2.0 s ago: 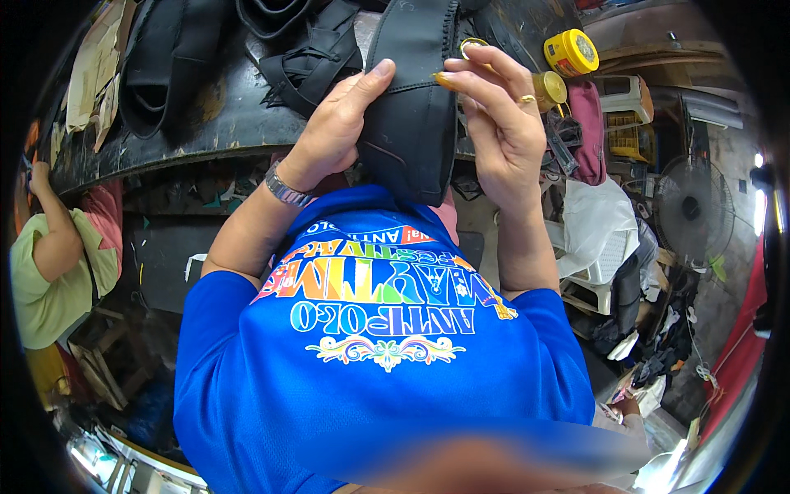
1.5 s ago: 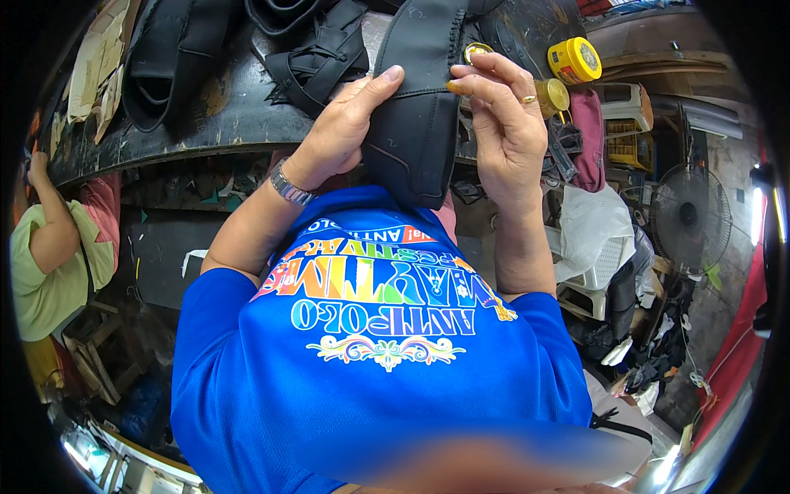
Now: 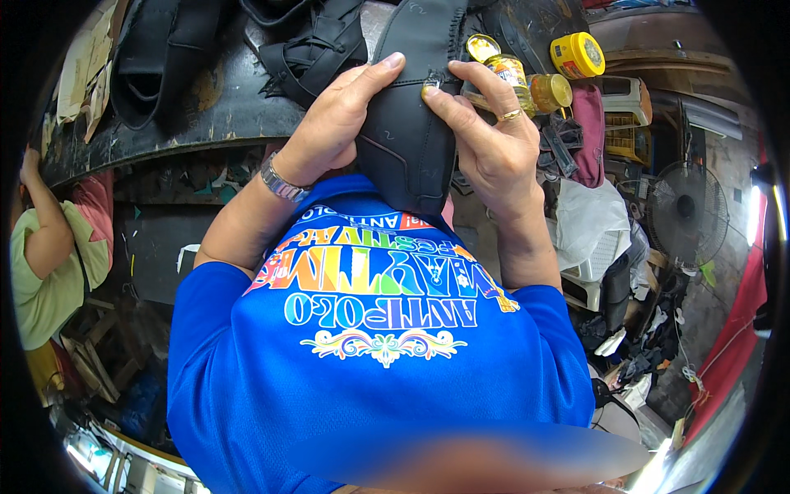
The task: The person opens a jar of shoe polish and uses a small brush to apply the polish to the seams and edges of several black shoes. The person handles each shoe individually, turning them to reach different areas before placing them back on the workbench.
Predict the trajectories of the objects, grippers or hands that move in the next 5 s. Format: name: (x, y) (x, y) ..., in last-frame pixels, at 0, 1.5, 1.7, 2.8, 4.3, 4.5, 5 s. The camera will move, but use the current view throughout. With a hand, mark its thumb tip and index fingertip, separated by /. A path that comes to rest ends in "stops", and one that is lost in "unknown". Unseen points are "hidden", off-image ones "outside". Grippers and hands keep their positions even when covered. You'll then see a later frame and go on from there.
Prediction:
black loafer shoe upper: (413, 105) (406, 84) (423, 61) outside hidden hidden hidden
black loafer shoe upper: hidden hidden hidden hidden (349, 104) (365, 99) (389, 108)
left hand: (393, 54)/(418, 72) (357, 27)/(402, 39) outside/(419, 7) (410, 104)/(410, 87) (296, 48)/(324, 31) (320, 54)/(345, 48) (357, 51)/(389, 58)
right hand: (452, 112)/(431, 92) (501, 148)/(545, 75) (453, 194)/(484, 115) outside (485, 143)/(481, 117) (503, 147)/(515, 117) (502, 144)/(507, 117)

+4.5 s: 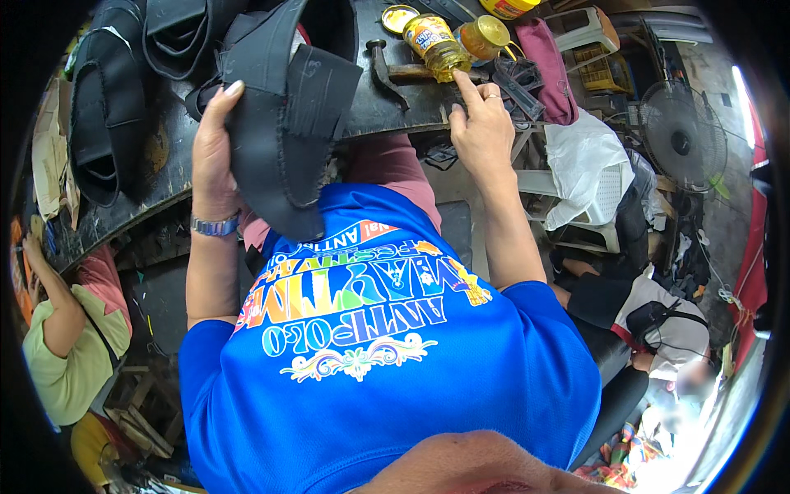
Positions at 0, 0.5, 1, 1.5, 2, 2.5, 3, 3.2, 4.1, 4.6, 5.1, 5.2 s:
black loafer shoe upper: (290, 111) (311, 111) (330, 107) (330, 110) (330, 112) (330, 117) (328, 112) (320, 86) (315, 94) (329, 95) stops
left hand: (231, 87)/(256, 71) (259, 72)/(296, 64) (289, 60)/(324, 60) (290, 66)/(316, 58) (290, 69)/(315, 63) (294, 76)/(313, 59) (285, 56)/(314, 57) (283, 61)/(305, 41) (245, 72)/(289, 58) (284, 78)/(320, 73) (293, 85)/(321, 78) (291, 87)/(321, 78)
right hand: (456, 110)/(457, 75) (454, 107)/(450, 78) (396, 86)/(369, 60) (384, 83)/(349, 64) (376, 97)/(339, 77) (380, 100)/(341, 96) (416, 59)/(392, 43) outside (449, 102)/(453, 73) (463, 92)/(447, 76) (378, 66)/(344, 50) (377, 66)/(343, 51)

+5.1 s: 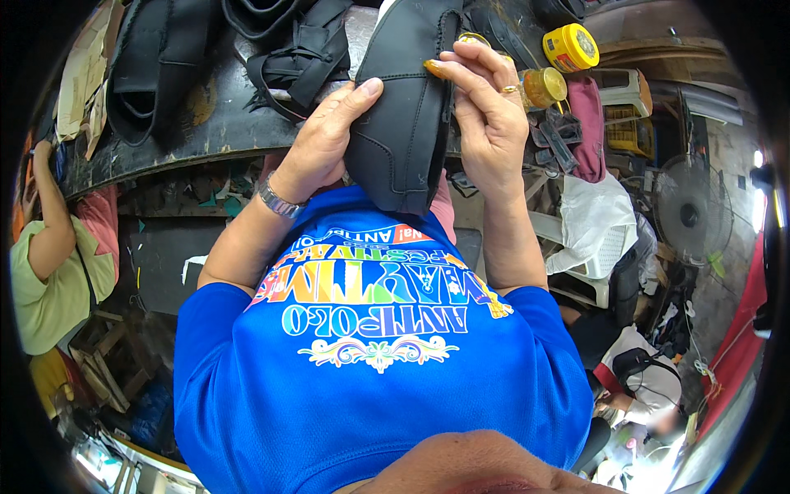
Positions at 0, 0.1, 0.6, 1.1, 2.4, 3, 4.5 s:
black loafer shoe upper: (402, 105) (404, 107) (400, 115) (405, 119) outside outside outside
left hand: (372, 82)/(395, 83) (370, 83)/(396, 83) (369, 78)/(394, 87) (376, 84)/(401, 93) (412, 115)/(418, 108) (414, 120)/(417, 110) (410, 125)/(416, 115)
right hand: (458, 91)/(435, 67) (457, 91)/(433, 67) (446, 109)/(424, 84) (454, 104)/(431, 94) (595, 13)/outside (584, 19)/outside outside

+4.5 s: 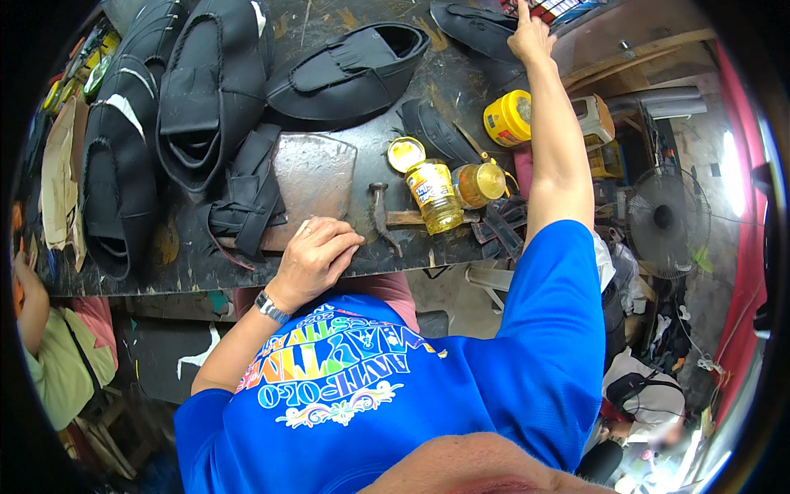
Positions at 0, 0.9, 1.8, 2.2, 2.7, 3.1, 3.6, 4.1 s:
black loafer shoe upper: (348, 77) (345, 83) (344, 84) (336, 128) (322, 224) (323, 233) (333, 239) (343, 252)
left hand: (352, 249)/(356, 240) (355, 240)/(359, 232) (354, 238)/(359, 230) (354, 239)/(354, 215) (271, 217)/(282, 198) (268, 209)/(295, 201) (291, 213)/(325, 200) (314, 228)/(343, 216)
right hand: (522, 34)/outside (424, 72)/(391, 29) (421, 65)/(388, 28) (485, 61)/outside (424, 263)/(438, 234) (433, 243)/(450, 208) (459, 261)/(445, 248) (396, 244)/(367, 232)

